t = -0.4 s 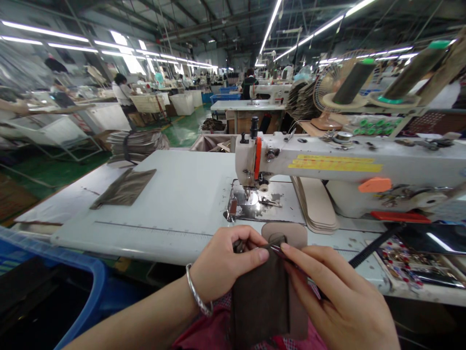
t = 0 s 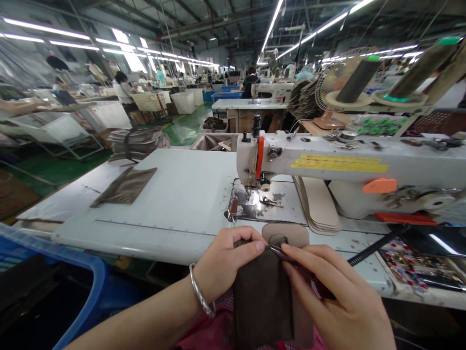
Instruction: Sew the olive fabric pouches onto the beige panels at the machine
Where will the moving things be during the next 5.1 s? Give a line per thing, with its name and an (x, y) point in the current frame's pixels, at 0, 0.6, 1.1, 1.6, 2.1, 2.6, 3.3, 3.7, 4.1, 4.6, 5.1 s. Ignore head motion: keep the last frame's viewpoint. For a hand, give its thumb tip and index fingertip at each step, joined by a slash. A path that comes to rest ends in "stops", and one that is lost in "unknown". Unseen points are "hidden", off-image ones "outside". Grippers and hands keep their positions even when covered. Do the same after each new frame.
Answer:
left hand: (267, 245)/(266, 254) (266, 246)/(266, 255) (268, 247)/(266, 257) (268, 248)/(266, 259) (268, 249)/(265, 261) (267, 249)/(263, 261) (267, 249)/(265, 260) (267, 249)/(266, 260) (267, 249)/(266, 260) (267, 251)/(265, 263) (266, 250)/(264, 264)

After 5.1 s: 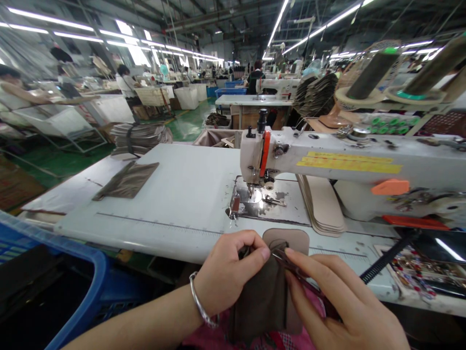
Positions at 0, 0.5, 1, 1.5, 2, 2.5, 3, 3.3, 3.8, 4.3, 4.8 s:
olive pouch on beige panel: (266, 289) (266, 289) (267, 291) (267, 287) (269, 296) (268, 294) (267, 294) (271, 295) (271, 297) (273, 297) (280, 276)
pink thread snips: (300, 274) (300, 275) (301, 277) (301, 278) (298, 275) (297, 276) (296, 278) (305, 279) (306, 281) (313, 281) (321, 275)
left hand: (269, 250)/(267, 264) (269, 251)/(265, 265) (269, 253)/(267, 267) (270, 254)/(268, 268) (268, 252)/(264, 266) (270, 252)/(265, 266) (271, 253)/(266, 268) (273, 255)/(271, 269) (272, 258)/(272, 271) (276, 258)/(272, 270) (274, 254)/(271, 258)
right hand: (298, 280)/(290, 253) (297, 279)/(288, 257) (299, 283)/(291, 259) (300, 284)/(289, 258) (293, 277)/(286, 261) (294, 278)/(286, 257) (295, 283)/(285, 262) (302, 282)/(293, 261) (301, 286)/(291, 261) (302, 287)/(304, 266) (297, 263)/(300, 267)

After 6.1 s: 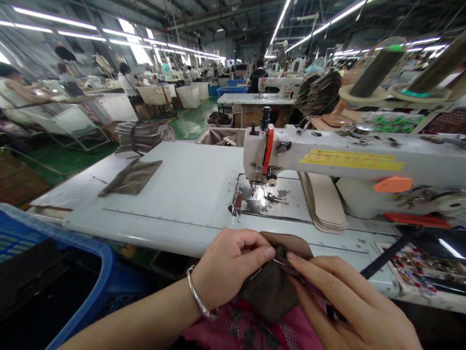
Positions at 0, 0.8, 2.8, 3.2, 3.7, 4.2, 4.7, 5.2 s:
olive pouch on beige panel: (275, 279) (276, 281) (283, 282) (278, 289) stops
pink thread snips: (301, 278) (300, 278) (322, 279) (308, 281) (302, 275) (298, 271) (302, 276) (300, 275)
left hand: (275, 251)/(270, 264) (275, 262)/(273, 263) (270, 235)/(264, 242) (271, 237)/(268, 255) (271, 241)/(269, 259) stops
right hand: (302, 285)/(290, 261) (303, 283)/(291, 260) (309, 281)/(305, 250) (303, 284)/(292, 249) (297, 281)/(286, 248) (295, 279)/(285, 249) (298, 284)/(289, 254) (297, 280)/(284, 253)

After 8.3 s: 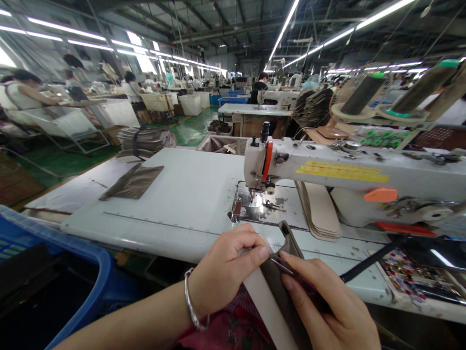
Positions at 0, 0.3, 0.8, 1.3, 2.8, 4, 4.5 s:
olive pouch on beige panel: (275, 290) (274, 289) (275, 291) (275, 291) (252, 290) (259, 294) (263, 294)
pink thread snips: (296, 278) (296, 278) (298, 281) (297, 281) (286, 301) (288, 285) (306, 298)
left hand: (270, 248)/(268, 267) (271, 249)/(268, 269) (270, 250)/(268, 269) (270, 252)/(269, 271) (258, 271)/(255, 281) (255, 262)/(247, 284) (258, 263)/(243, 285)
right hand: (292, 282)/(283, 260) (291, 281)/(281, 261) (294, 286)/(285, 262) (292, 284)/(283, 260) (270, 314)/(269, 276) (281, 285)/(275, 263) (281, 284)/(290, 279)

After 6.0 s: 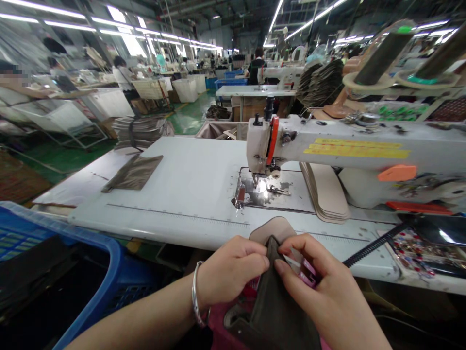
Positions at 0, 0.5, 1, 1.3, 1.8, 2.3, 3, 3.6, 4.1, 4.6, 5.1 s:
pink thread snips: (303, 267) (302, 277) (303, 276) (302, 275) (304, 271) (305, 271) (307, 274) (307, 274) (305, 275) stops
left hand: (269, 264)/(263, 281) (271, 265)/(263, 280) (271, 263)/(267, 282) (269, 263)/(265, 281) (269, 263)/(266, 281) (270, 260)/(254, 278) stops
right hand: (281, 265)/(285, 258) (298, 283)/(286, 260) (301, 282)/(288, 262) (295, 278)/(284, 261) (295, 275)/(287, 261) (294, 273)/(287, 260) (299, 277)/(293, 263) (299, 278)/(290, 263) (297, 278)/(288, 263) stops

